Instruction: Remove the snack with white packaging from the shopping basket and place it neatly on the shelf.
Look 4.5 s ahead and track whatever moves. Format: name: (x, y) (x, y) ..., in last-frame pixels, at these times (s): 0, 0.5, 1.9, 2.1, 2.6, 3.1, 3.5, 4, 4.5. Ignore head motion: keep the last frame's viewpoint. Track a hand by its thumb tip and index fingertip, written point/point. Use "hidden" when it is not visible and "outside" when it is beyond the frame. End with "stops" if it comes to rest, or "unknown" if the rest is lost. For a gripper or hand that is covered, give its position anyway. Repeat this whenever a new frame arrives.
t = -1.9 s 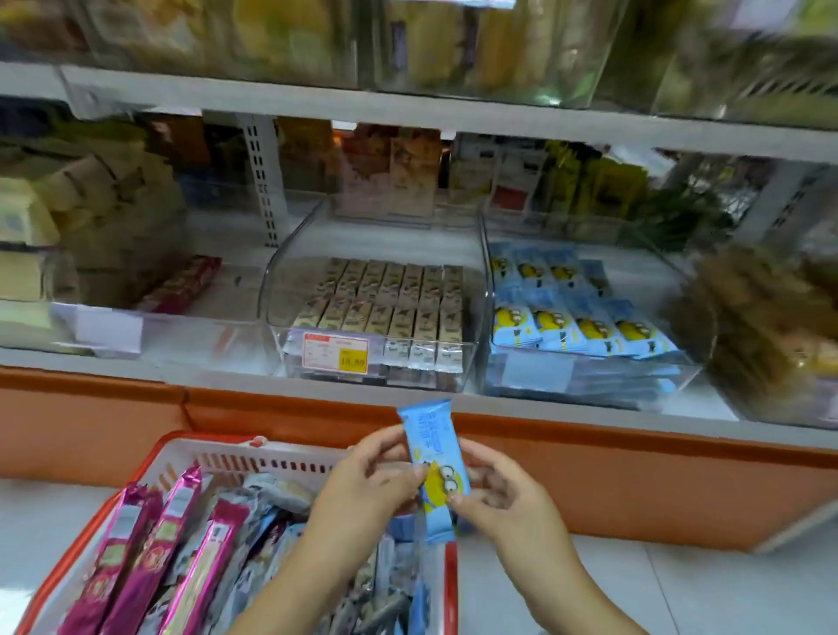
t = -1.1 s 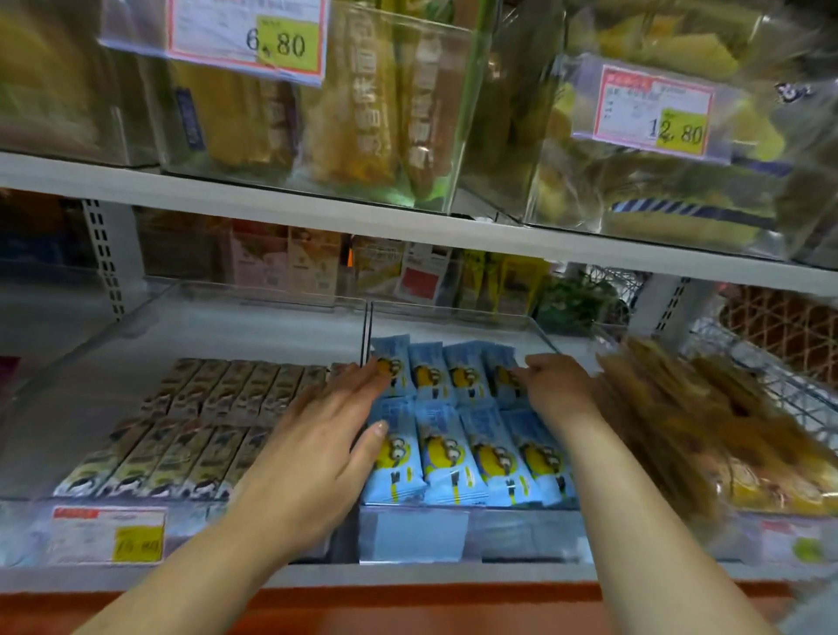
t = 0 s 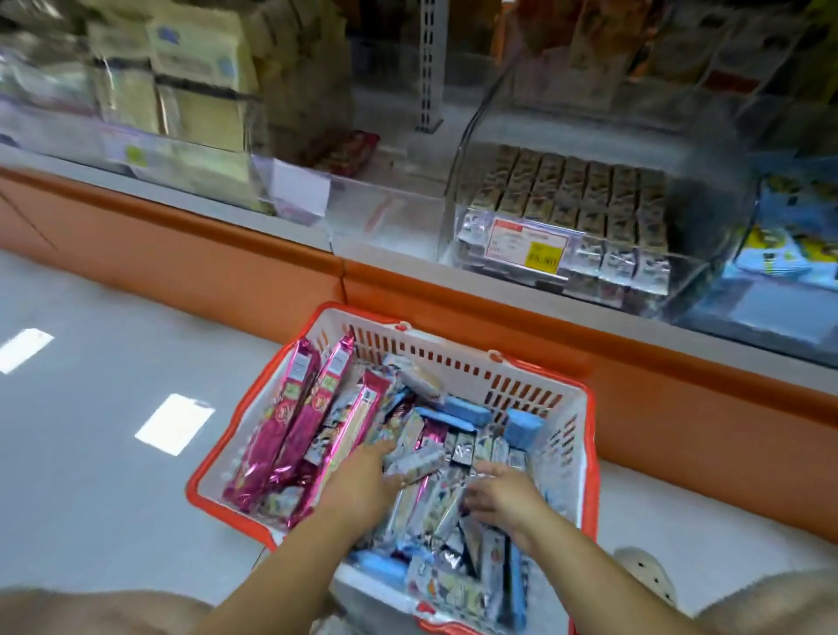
white cartoon snack bar: (416, 463) (434, 455) (487, 188) stops
long pink snack packet: (343, 443) (343, 443) (343, 443) (343, 443) (343, 443) (343, 443) (414, 468) (333, 253) (366, 138)
left hand: (403, 467)/(395, 432) (424, 477)/(424, 458) (465, 216)/(450, 141) (454, 226)/(448, 157) (432, 430)/(425, 394) (413, 509)/(401, 476) (409, 505)/(403, 469) (343, 297)/(344, 269) (287, 192)/(254, 133)
right hand: (472, 485)/(470, 470) (455, 473)/(459, 461) (486, 190)/(507, 180) (492, 197)/(503, 185) (487, 304)/(478, 294) (490, 500)/(480, 493) (423, 469)/(439, 437) (354, 274)/(367, 216) (359, 155)/(375, 153)

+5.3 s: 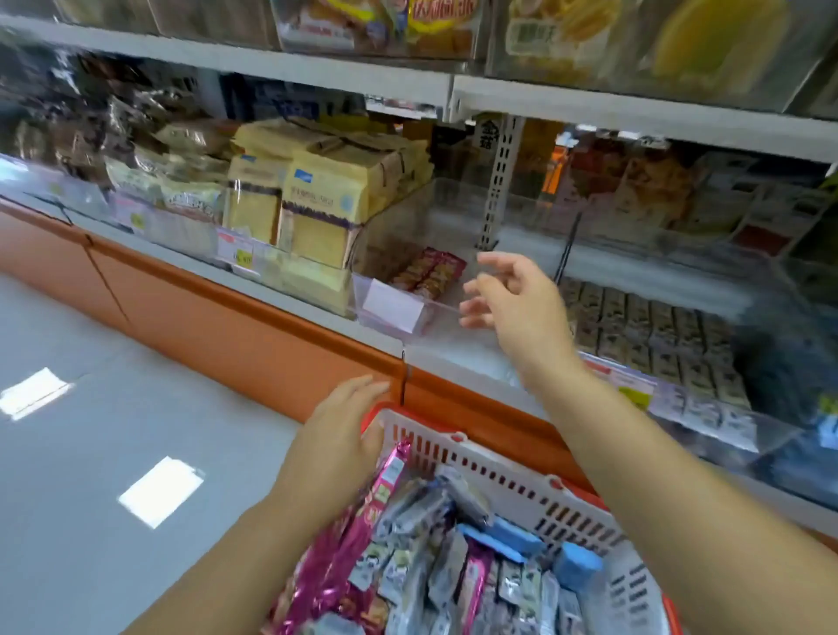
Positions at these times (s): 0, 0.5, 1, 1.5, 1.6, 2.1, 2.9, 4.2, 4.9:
white cartoon snack bar: hidden hidden hidden (510, 587) (528, 580) (592, 523) (599, 340) stops
white cartoon snack bar: hidden hidden hidden hidden hidden hidden hidden outside (567, 574)
left hand: (382, 418)/(390, 377) (435, 623)/(433, 584) (458, 602)/(439, 572) (495, 616)/(497, 563) (519, 621)/(511, 552) (592, 570)/(581, 528) (563, 374)/(546, 302) outside/(448, 627) (573, 615)/(577, 584)
right hand: (483, 280)/(476, 258) (513, 610)/(507, 609) outside/(501, 634) (517, 568)/(516, 571) (521, 561)/(522, 559) (614, 522)/(589, 488) (593, 339)/(614, 337) outside/(483, 621) (569, 550)/(561, 540)

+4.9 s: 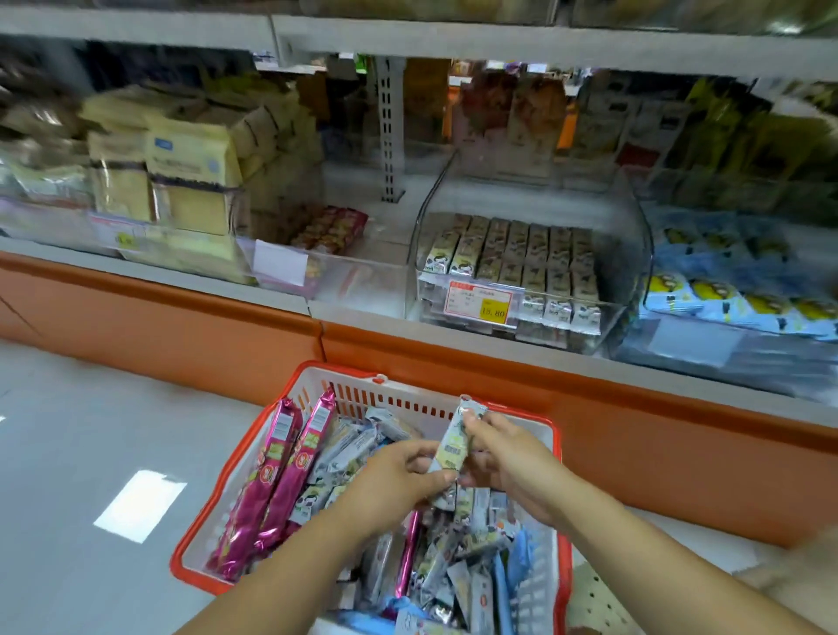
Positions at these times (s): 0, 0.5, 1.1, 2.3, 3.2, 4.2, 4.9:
white cartoon snack bar: (454, 445) (524, 214) (491, 256) stops
white cartoon snack bar: hidden hidden hidden (441, 540) (543, 250) (515, 262) (515, 262)
left hand: (456, 472)/(460, 449) (443, 277)/(417, 217) (405, 326)/(397, 272) (419, 526)/(426, 500) (437, 284)/(420, 222) (388, 535)/(380, 516) (440, 520)/(427, 507)
right hand: (454, 426)/(454, 423) (521, 219)/(538, 199) (510, 221)/(517, 205) (445, 545)/(436, 537) (538, 242)/(557, 226) (461, 476)/(454, 481) (426, 507)/(436, 499)

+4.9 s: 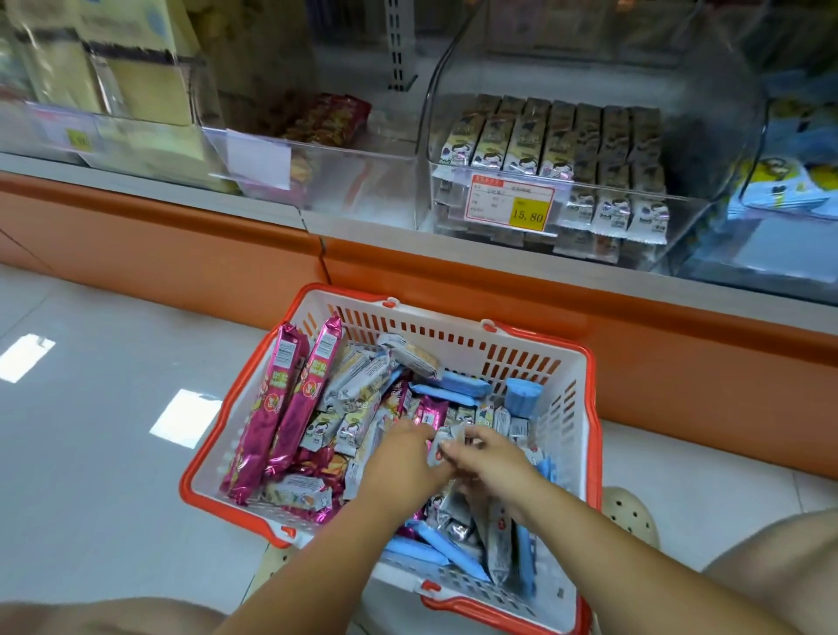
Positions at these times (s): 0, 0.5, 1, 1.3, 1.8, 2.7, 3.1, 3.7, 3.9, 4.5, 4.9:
white cartoon snack bar: (446, 445) (475, 405) (609, 157) (644, 104) (591, 160) stops
white cartoon snack bar: hidden hidden hidden hidden hidden (460, 484) (479, 451) (569, 268) (688, 95) (625, 159) (628, 164)
left hand: (455, 456)/(442, 441) (459, 445)/(459, 425) (549, 243)/(543, 166) (508, 216)/(495, 122) (475, 230)/(477, 154) (427, 496)/(429, 470) (462, 491)/(463, 463) (532, 320)/(539, 279) (512, 206)/(501, 115) (479, 219)/(471, 129) (426, 307)/(425, 243)
right hand: (440, 443)/(452, 434) (502, 395)/(491, 376) (617, 146)/(646, 117) (653, 87)/(686, 58) (631, 122)/(628, 106) (476, 506)/(486, 487) (488, 435)/(489, 416) (578, 283)/(609, 212) (680, 114)/(719, 65) (628, 166)/(643, 154) (621, 162)/(610, 133)

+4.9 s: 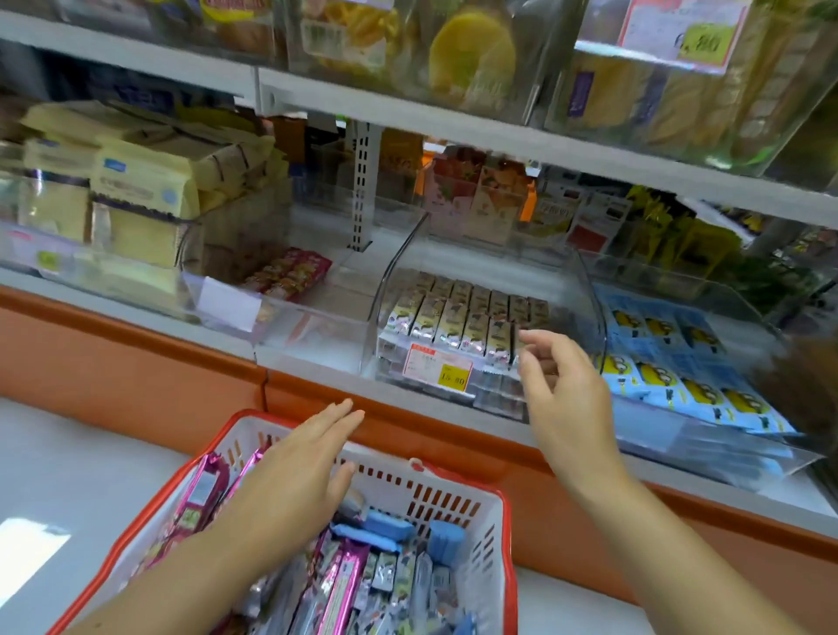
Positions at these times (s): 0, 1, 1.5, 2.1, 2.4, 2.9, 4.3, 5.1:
white cartoon snack bar: hidden outside (414, 563) (568, 320) (564, 338) (555, 358) stops
white cartoon snack bar: hidden hidden hidden hidden hidden hidden (378, 581) (476, 294)
left hand: (360, 457)/(365, 398) outside/(342, 602) (392, 607)/(406, 582) (489, 382)/(492, 321) (465, 387)/(468, 326) (447, 402)/(459, 341) (347, 603)/(358, 573) (396, 340)/(379, 281)
right hand: (513, 359)/(505, 338) outside/(374, 626) (429, 559)/(421, 512) (577, 297)/(570, 253) (557, 313)/(548, 290) (549, 302)/(538, 283) (389, 598)/(379, 556) (463, 300)/(482, 286)

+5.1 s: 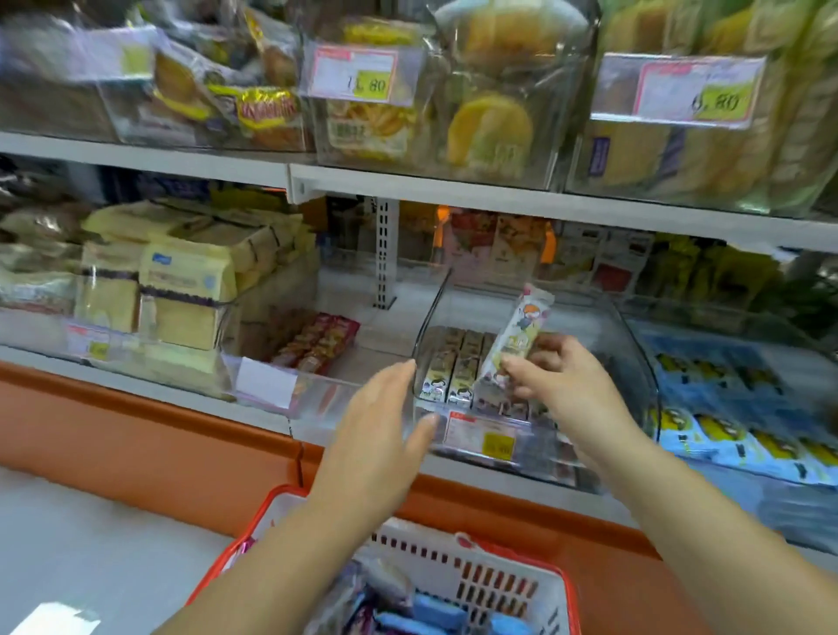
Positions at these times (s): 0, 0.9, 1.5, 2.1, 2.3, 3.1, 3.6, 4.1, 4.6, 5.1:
white cartoon snack bar: (512, 347) (451, 330) stops
white cartoon snack bar: hidden hidden hidden outside outside (462, 533) (510, 312) (472, 334) (473, 322) (473, 322)
left hand: (437, 404)/(415, 344) (402, 414)/(397, 352) outside outside outside (458, 585)/(458, 531) (433, 382)/(406, 324) (431, 391)/(427, 336) (387, 491)/(383, 443) outside
right hand: (500, 356)/(518, 338) (468, 306)/(460, 296) outside outside outside (472, 529)/(470, 474) (504, 316)/(519, 304) (478, 339)/(478, 327) (497, 365)/(485, 347) outside

